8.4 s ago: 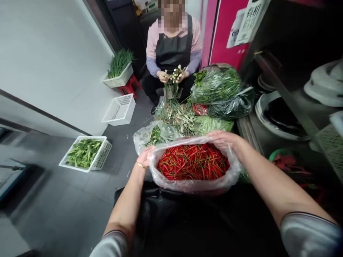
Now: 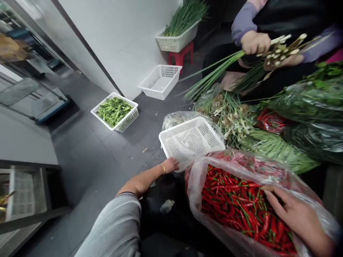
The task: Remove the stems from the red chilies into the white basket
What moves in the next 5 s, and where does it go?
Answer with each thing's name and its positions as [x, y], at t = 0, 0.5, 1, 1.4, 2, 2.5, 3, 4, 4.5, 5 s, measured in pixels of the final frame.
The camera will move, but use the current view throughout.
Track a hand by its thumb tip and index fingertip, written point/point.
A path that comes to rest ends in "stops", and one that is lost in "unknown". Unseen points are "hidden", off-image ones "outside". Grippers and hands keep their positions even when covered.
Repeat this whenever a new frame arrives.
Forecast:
clear plastic bag of red chilies: [247, 207] [246, 207] [257, 209] stops
handful of red chilies: hidden hidden hidden hidden hidden [228, 186] [238, 189] [228, 179] [239, 186] [242, 187]
left hand: [178, 168]/[176, 168] [180, 168]/[181, 167] outside/[268, 245] [238, 208]/[237, 201] [239, 195]/[235, 191] [235, 182]/[234, 184] [243, 196]/[242, 195] [237, 189]/[238, 188] [253, 193]/[251, 191] [252, 201]/[240, 191]
right hand: [264, 193]/[261, 188] [264, 190]/[261, 188] [266, 211]/[256, 202] [244, 187]/[238, 184] [246, 198]/[249, 200] [250, 202]/[243, 196] [252, 192]/[248, 194] [243, 199]/[254, 210] [260, 206]/[254, 202] [262, 195]/[259, 199]

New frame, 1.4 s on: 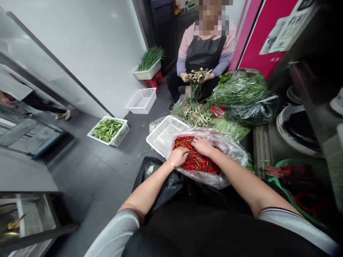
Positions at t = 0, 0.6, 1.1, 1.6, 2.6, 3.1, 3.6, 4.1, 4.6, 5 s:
handful of red chilies: hidden hidden [182, 144] [190, 146] [183, 142] [185, 141] [188, 143] [189, 161] [179, 141] [185, 147]
left hand: [189, 154]/[191, 153] [191, 149]/[191, 150] [184, 140]/[185, 143] [192, 148]/[193, 150] [187, 145]/[188, 145] [188, 140]/[191, 142] [192, 147]/[189, 146] [193, 169]/[189, 168] [185, 145]/[186, 143] [191, 147]/[188, 150]
right hand: [194, 146]/[193, 146] [195, 150]/[199, 153] [192, 147]/[192, 149] [194, 144]/[195, 147] [195, 152]/[202, 156] [194, 146]/[196, 148] [195, 142]/[198, 146] [195, 156]/[200, 165] [199, 141]/[201, 144] [199, 146]/[201, 147]

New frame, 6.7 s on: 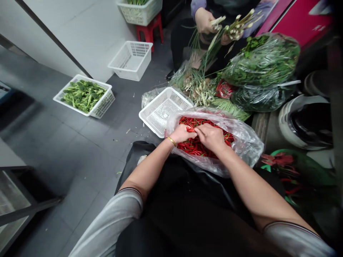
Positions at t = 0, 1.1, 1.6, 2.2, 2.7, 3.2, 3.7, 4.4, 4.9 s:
handful of red chilies: [190, 130] [181, 122] [179, 120] [193, 130] [193, 127] [182, 121] [173, 116] [194, 131] [187, 126]
left hand: [200, 136]/[191, 137] [187, 125]/[183, 126] [191, 124]/[185, 125] [203, 137]/[197, 134] [205, 134]/[198, 133] [196, 125]/[192, 125] [184, 121]/[180, 120] [201, 139]/[194, 134] [199, 135]/[193, 129]
right hand: [195, 128]/[196, 132] [187, 129]/[187, 129] [195, 142]/[191, 138] [200, 125]/[202, 129] [200, 125]/[198, 126] [191, 132]/[194, 140] [183, 139]/[185, 136] [203, 128]/[204, 133] [205, 130]/[204, 131]

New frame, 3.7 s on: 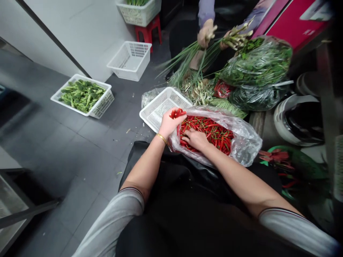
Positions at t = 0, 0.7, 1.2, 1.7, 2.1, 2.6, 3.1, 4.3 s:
handful of red chilies: [177, 114] [195, 129] [190, 123] [187, 123] [186, 123] [190, 142] [189, 139] [166, 116]
left hand: [187, 119]/[183, 118] [204, 136]/[197, 132] [203, 131]/[196, 126] unknown
right hand: [185, 137]/[187, 135] [206, 125]/[206, 130] [208, 127]/[207, 128] [199, 127]/[201, 128] [202, 132]/[208, 135] [204, 143]/[200, 139] [213, 132]/[213, 143] [208, 141]/[209, 145]

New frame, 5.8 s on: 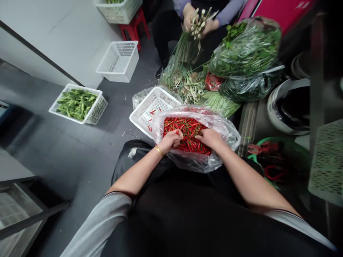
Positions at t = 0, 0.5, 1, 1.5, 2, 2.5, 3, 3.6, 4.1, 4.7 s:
handful of red chilies: [177, 133] [179, 134] [180, 136] [176, 131] [189, 130] [168, 121] [183, 129] [179, 134] [190, 134] [179, 134]
left hand: [184, 142]/[181, 142] [188, 168]/[190, 169] [189, 137]/[186, 139] [187, 131]/[184, 134] [198, 130]/[196, 132] [182, 122]/[182, 124] [191, 133]/[187, 134] [190, 140]/[186, 140] [202, 142]/[194, 143] [190, 136]/[187, 138]
right hand: [197, 136]/[201, 137] [196, 138]/[200, 141] [199, 131]/[199, 128] [198, 132]/[197, 129] [196, 126]/[195, 125] [196, 130]/[196, 127] [187, 136]/[188, 133] [201, 143]/[197, 144] [197, 129]/[198, 130] [193, 140]/[198, 143]

